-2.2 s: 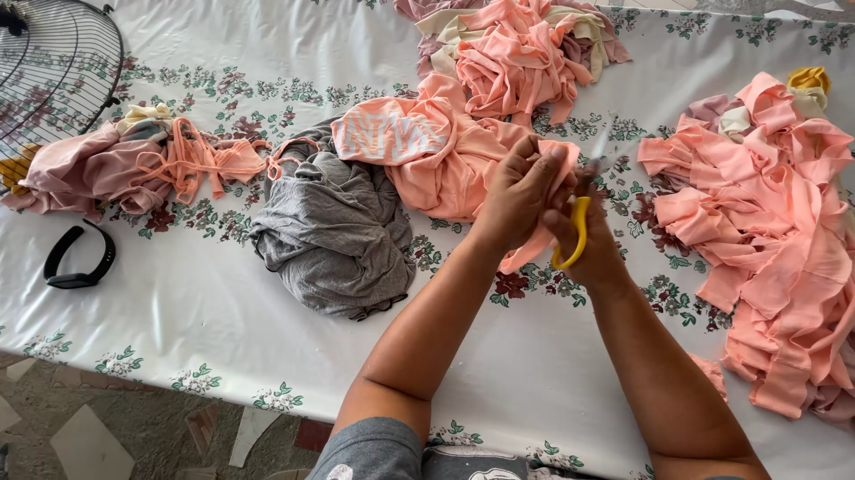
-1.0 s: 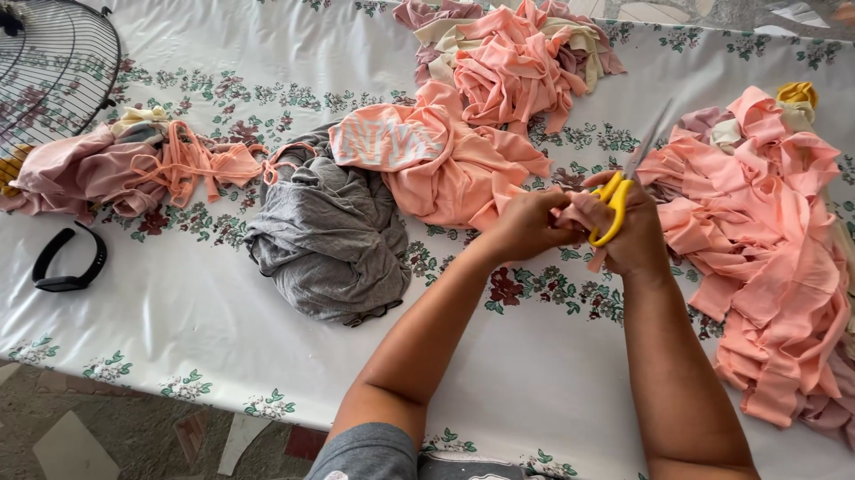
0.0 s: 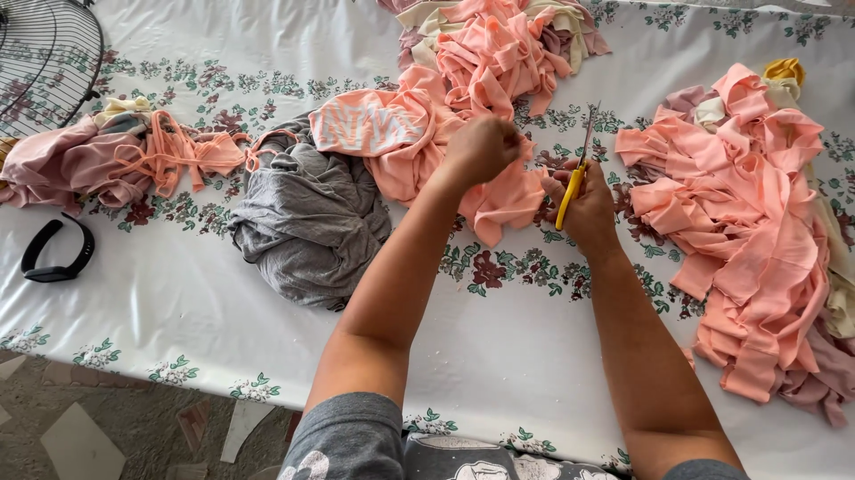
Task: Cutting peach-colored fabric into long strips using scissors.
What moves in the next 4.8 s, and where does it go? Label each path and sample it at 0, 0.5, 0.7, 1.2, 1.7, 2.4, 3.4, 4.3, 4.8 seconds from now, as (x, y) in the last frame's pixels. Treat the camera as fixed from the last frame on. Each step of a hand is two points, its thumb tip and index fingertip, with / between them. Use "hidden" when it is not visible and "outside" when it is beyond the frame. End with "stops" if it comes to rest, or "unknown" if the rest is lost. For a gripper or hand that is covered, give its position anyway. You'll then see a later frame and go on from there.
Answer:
yellow-handled scissors: (581, 167) (585, 170) (578, 173) (648, 153) (660, 153) (571, 183) (611, 166) (652, 163) (582, 170)
wide peach fabric piece: (505, 197) (520, 128) (512, 186) (515, 132) (504, 137) (568, 84) (493, 119) (475, 123) (493, 110)
left hand: (515, 150)/(511, 150) (535, 60)/(537, 52) (552, 119)/(577, 83) (469, 83)/(484, 52) (451, 89)/(452, 83) unknown
right hand: (548, 182)/(565, 168) (557, 174)/(558, 166) (534, 194)/(546, 176) (595, 162)/(617, 148) (615, 160)/(631, 139) (536, 220)/(537, 192) (556, 177)/(581, 145) (595, 209)/(602, 168) (531, 192)/(558, 173)

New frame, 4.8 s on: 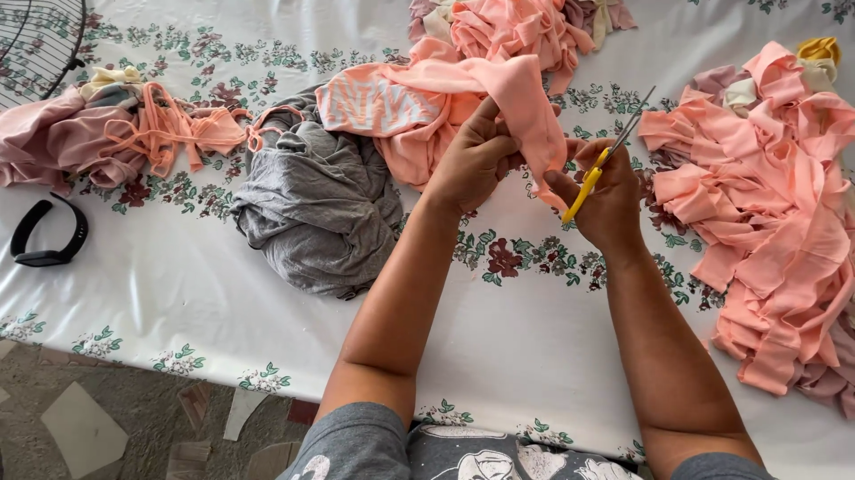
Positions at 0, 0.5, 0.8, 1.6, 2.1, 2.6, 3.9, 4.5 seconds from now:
yellow-handled scissors: (604, 157) (626, 144) (626, 143) (571, 171) (570, 170) (561, 176) (526, 203) (519, 210)
wide peach fabric piece: (514, 91) (469, 97) (458, 118) (465, 119) (457, 101) (495, 117) (504, 108) (471, 104)
left hand: (517, 142)/(516, 92) (455, 116)/(443, 71) (538, 149)/(536, 132) (476, 115)/(477, 102) (464, 110)/(471, 109) (477, 117)/(493, 92) (493, 161)/(501, 68) (461, 116)/(443, 40)
right hand: (548, 179)/(578, 159) (570, 184)/(590, 149) (560, 177)/(587, 150) (523, 210)/(544, 186) (524, 203)/(535, 182) (517, 213)/(527, 183) (503, 240)/(515, 233) (502, 238)/(500, 233)

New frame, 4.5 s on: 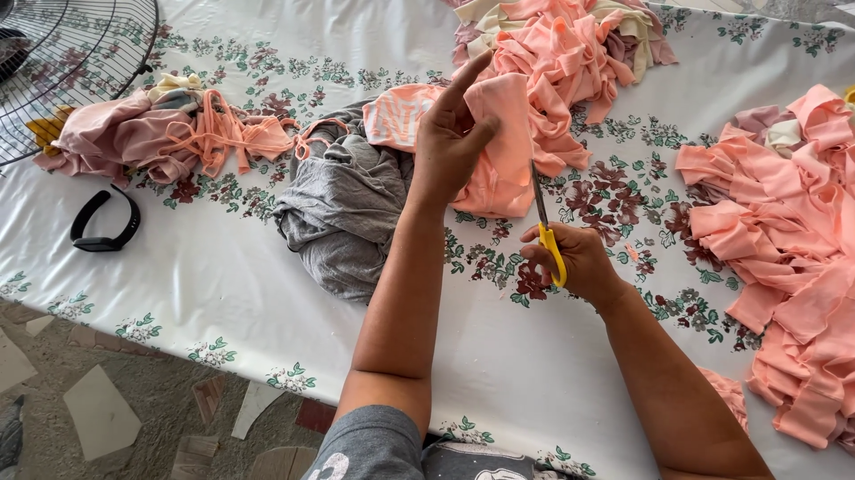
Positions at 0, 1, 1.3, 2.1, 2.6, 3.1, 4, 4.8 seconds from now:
yellow-handled scissors: (544, 225) (539, 241) (586, 222) (687, 168) (709, 175) (802, 162) (808, 163) (640, 173)
wide peach fabric piece: (505, 120) (492, 142) (501, 154) (529, 136) (542, 147) (561, 133) (589, 175) (553, 87)
left hand: (494, 131)/(483, 60) (466, 123)/(407, 76) (483, 139)/(497, 110) (571, 186)/(600, 167) (512, 130)/(517, 129) (460, 87)/(457, 76) (556, 140)/(568, 141) (498, 83)/(489, 75)
right hand: (525, 252)/(523, 247) (531, 278)/(530, 274) (576, 256)/(561, 253) (628, 177)/(640, 175) (653, 196)/(659, 187) (794, 170)/(780, 167) (809, 178)/(792, 176) (599, 202)/(597, 176)

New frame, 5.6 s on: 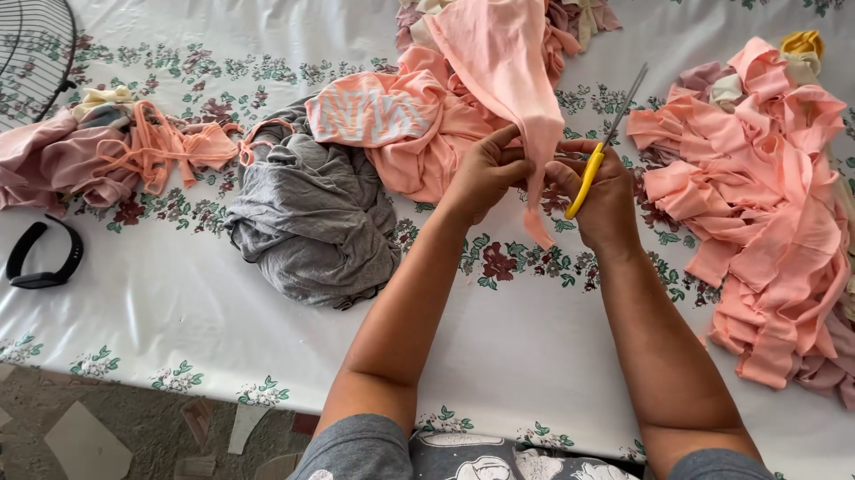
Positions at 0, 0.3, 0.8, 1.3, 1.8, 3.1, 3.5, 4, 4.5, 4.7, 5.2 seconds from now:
yellow-handled scissors: (601, 148) (624, 143) (649, 138) (646, 133) (635, 132) (522, 198) stops
wide peach fabric piece: (508, 67) (514, 76) (517, 82) (517, 86) (517, 86) (501, 79) (498, 80) (499, 82) (495, 81) (489, 78) (498, 80)
left hand: (535, 166)/(536, 126) (542, 164)/(528, 117) (519, 151)/(533, 133) (541, 180)/(549, 161) (546, 174)/(544, 141) (515, 185)/(507, 110) (502, 171)/(498, 112) (496, 183)/(505, 121) (496, 181)/(502, 118) (494, 177)/(492, 119) (507, 175)/(508, 130)
right hand: (550, 165)/(562, 147) (567, 158)/(582, 143) (590, 149)/(607, 130) (595, 153)/(609, 137) (589, 155)/(597, 134) (509, 234)/(508, 209) (509, 237)/(504, 207) (507, 233)/(507, 215) (506, 231)/(505, 213) (505, 229)/(501, 208) (505, 229)/(499, 203)

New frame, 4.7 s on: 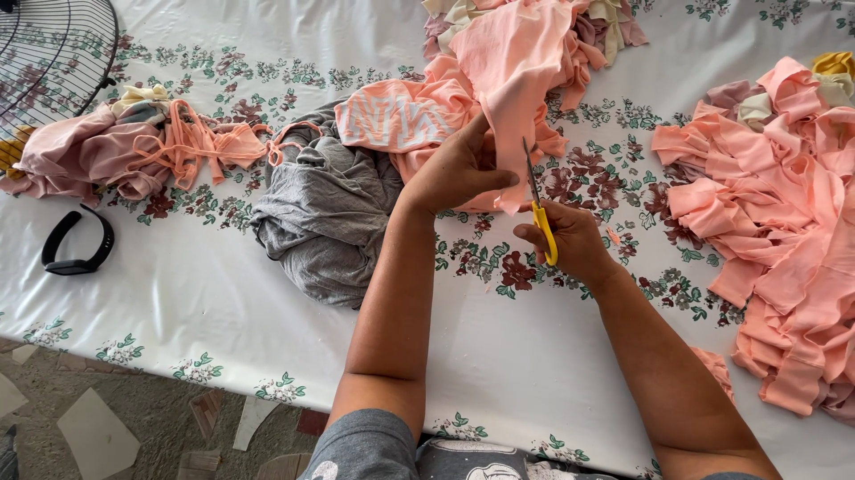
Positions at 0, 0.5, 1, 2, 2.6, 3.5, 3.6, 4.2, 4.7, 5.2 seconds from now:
wide peach fabric piece: (514, 83) (523, 85) (512, 83) (511, 84) (519, 89) (516, 89) (514, 88) (524, 86) (530, 83) (530, 90)
left hand: (515, 180)/(515, 123) (527, 179)/(531, 134) (517, 176)/(514, 122) (517, 166)/(514, 119) (523, 181)/(520, 123) (530, 175)/(522, 119) (530, 165)/(521, 121) (540, 185)/(538, 132) (546, 181)/(543, 129) (541, 182)/(533, 119)
right hand: (523, 233)/(520, 212) (523, 233)/(518, 207) (524, 231)/(519, 214) (522, 233)/(518, 220) (523, 227)/(522, 217) (525, 224)/(526, 221) (526, 225)/(525, 222) (529, 221)/(532, 225) stops

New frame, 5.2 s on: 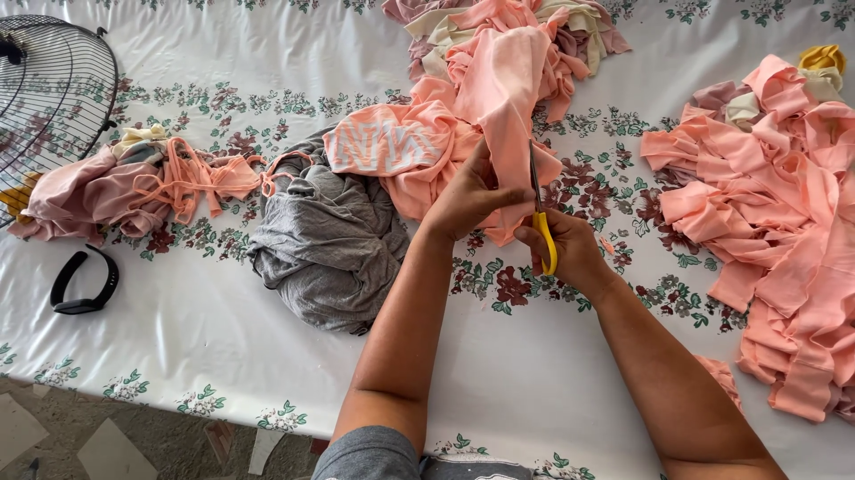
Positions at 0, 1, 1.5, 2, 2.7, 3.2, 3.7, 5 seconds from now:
wide peach fabric piece: (508, 107) (510, 110) (505, 108) (511, 110) (516, 123) (516, 123) (516, 122) (508, 124)
left hand: (526, 194)/(514, 134) (532, 191)/(513, 132) (512, 172)/(490, 113) (514, 173)/(510, 142) (529, 187)/(492, 111) (526, 197)/(493, 116) (525, 197)/(494, 116) (496, 162)/(500, 146)

